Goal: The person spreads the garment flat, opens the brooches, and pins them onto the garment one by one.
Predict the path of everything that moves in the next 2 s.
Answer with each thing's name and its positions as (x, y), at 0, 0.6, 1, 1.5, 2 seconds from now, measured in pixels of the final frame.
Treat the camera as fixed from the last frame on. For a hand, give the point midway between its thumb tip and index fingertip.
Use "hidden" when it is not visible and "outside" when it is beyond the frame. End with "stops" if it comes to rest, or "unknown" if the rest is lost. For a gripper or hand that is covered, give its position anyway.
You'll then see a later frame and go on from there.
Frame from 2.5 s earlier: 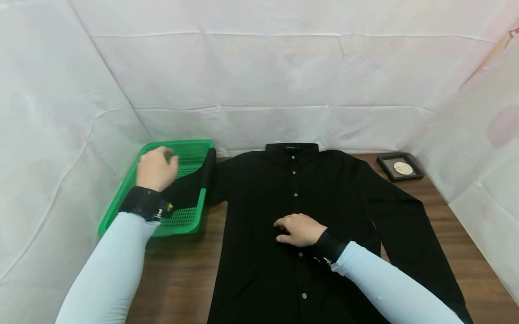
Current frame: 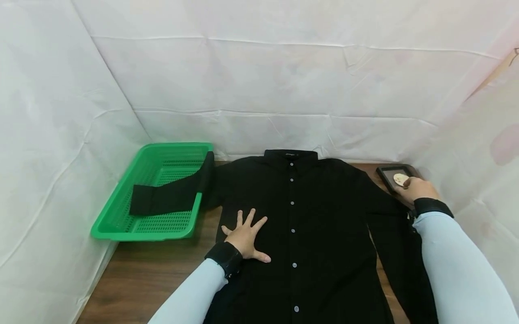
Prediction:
black square display case with clear windows: (399, 177) (398, 178) (398, 177) (400, 176) (386, 165)
round cream brooch: (401, 179) (401, 179) (401, 179) (403, 178) (390, 166)
right hand: (403, 187) (396, 190) (394, 190) (397, 186) (388, 175)

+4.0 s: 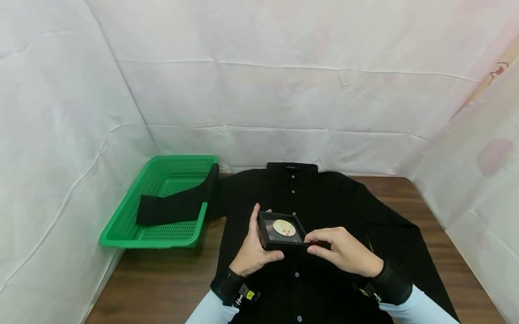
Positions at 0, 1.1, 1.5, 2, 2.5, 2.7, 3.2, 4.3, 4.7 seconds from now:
left hand: (269, 227) (272, 236) (274, 236) (274, 236) (270, 235) (268, 233) (265, 231) (270, 232) (271, 233)
right hand: (308, 251) (288, 263) (289, 261) (288, 262) (286, 258) (293, 251) (299, 255) (304, 248) (305, 250)

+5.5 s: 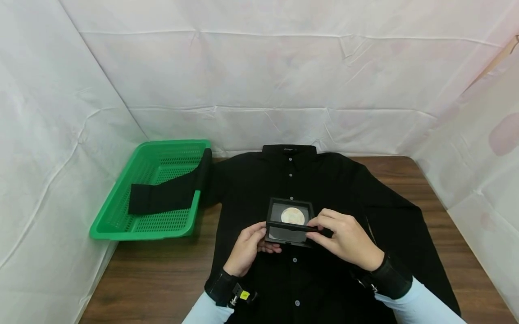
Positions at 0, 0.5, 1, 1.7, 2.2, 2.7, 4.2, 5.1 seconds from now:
black square display case with clear windows: (290, 222) (293, 227) (299, 225) (302, 225) (302, 224) (303, 226) (303, 227) (313, 218)
round cream brooch: (293, 217) (296, 222) (301, 227) (303, 228) (304, 224) (303, 226) (298, 228) (252, 217)
left hand: (271, 227) (277, 232) (280, 236) (282, 238) (278, 231) (294, 225) (297, 229) (250, 218)
right hand: (307, 235) (314, 222) (322, 202) (328, 192) (327, 194) (324, 197) (323, 200) (341, 191)

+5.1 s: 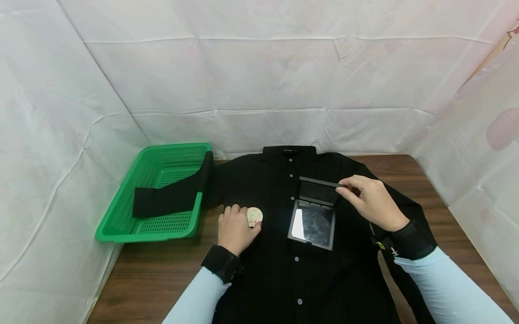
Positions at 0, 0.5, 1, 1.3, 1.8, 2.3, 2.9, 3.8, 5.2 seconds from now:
black square display case with clear windows: (313, 217) (315, 216) (315, 216) (315, 217) (317, 214) (318, 213) (318, 216) (313, 216) (309, 206)
left hand: (251, 219) (248, 224) (249, 227) (249, 224) (280, 229) (292, 231) (298, 238) (294, 233) (295, 227)
right hand: (340, 189) (342, 189) (342, 190) (342, 190) (346, 188) (349, 187) (348, 186) (345, 200) (329, 229)

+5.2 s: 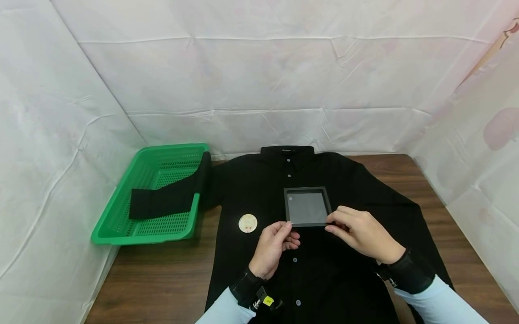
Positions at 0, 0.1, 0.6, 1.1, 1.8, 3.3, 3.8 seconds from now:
black square display case with clear windows: (307, 207) (308, 207) (311, 213) (312, 213) (309, 211) (359, 184) (393, 157)
left hand: (294, 227) (293, 227) (296, 231) (297, 232) (296, 231) (310, 261) (307, 274)
right hand: (327, 230) (327, 228) (331, 205) (325, 212) (327, 210) (383, 187) (418, 161)

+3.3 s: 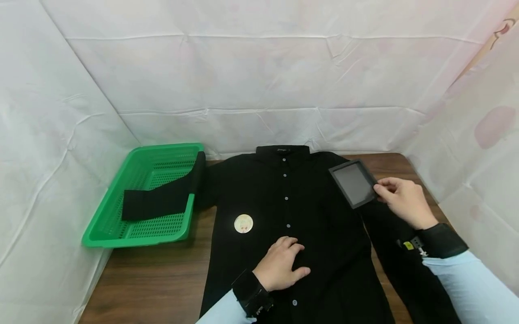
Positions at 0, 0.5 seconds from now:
black square display case with clear windows: (354, 183) (387, 156)
left hand: (306, 261) (303, 274)
right hand: (378, 186) (412, 160)

